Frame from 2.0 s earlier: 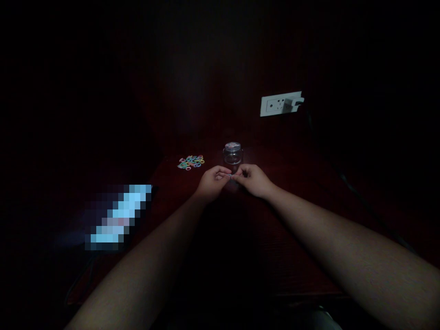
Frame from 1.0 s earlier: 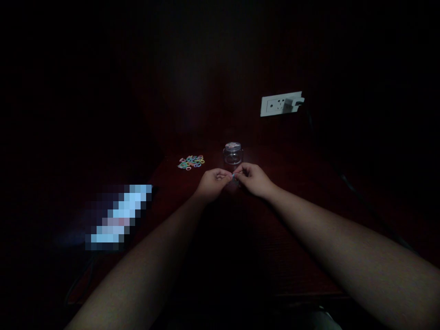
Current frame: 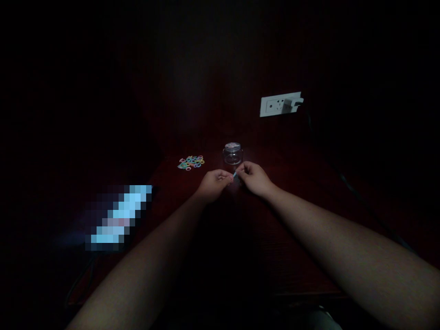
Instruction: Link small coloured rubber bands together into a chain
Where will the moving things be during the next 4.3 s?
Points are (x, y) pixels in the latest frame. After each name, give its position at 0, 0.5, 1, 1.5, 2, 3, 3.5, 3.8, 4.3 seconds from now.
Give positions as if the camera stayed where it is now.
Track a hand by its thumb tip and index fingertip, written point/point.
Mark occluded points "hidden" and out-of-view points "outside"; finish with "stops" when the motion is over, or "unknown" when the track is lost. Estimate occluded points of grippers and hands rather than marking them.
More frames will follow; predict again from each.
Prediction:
left hand: (234, 179)/(233, 180) (233, 177)/(232, 178) (234, 178)/(231, 178) (234, 177)/(229, 178) (231, 176)/(230, 177) (231, 179)/(230, 181) (230, 184)/(231, 182) (232, 185)/(233, 184) (213, 173)/(210, 173)
right hand: (237, 172)/(237, 173) (235, 174)/(236, 175) (234, 175)/(236, 177) (235, 176)/(237, 177) (235, 177)/(236, 177) (235, 174)/(238, 179) (238, 177)/(242, 181) stops

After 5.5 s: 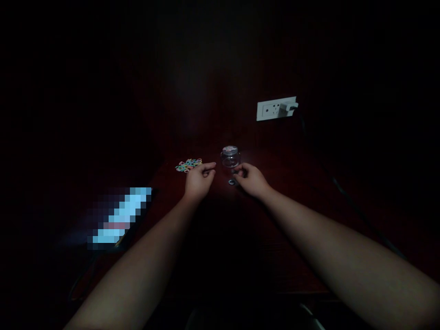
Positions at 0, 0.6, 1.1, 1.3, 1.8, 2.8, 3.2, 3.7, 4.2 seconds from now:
purple rubber band: hidden (229, 179) (234, 187) (236, 186) (239, 186) (239, 183) (237, 183) (235, 180) (234, 180)
left hand: (215, 171)/(215, 166) (230, 180)/(225, 179) (235, 188)/(227, 185) (238, 189)/(230, 185) (239, 191)/(233, 187) (238, 191)/(241, 181) (241, 189)/(245, 180) (237, 184)/(240, 177) (236, 183)/(232, 182)
right hand: (235, 176)/(234, 172) (233, 180)/(228, 175) (238, 190)/(237, 190) (244, 187)/(242, 185) (239, 189)/(242, 189) (238, 183)/(242, 180) (234, 185)/(243, 181) (234, 184)/(242, 182) (234, 182)/(234, 182)

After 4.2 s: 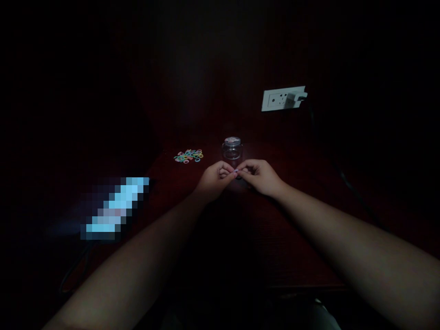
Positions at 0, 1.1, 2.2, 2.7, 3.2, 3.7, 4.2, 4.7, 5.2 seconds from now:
left hand: (239, 175)/(234, 173) (240, 180)/(238, 181) (237, 180)/(236, 182) (238, 180)/(236, 179) stops
right hand: (237, 173)/(237, 174) (243, 176)/(247, 177) (239, 176)/(244, 179) (240, 175)/(243, 176) (239, 177)/(241, 176) (236, 176)/(238, 175) (237, 178)/(239, 178) stops

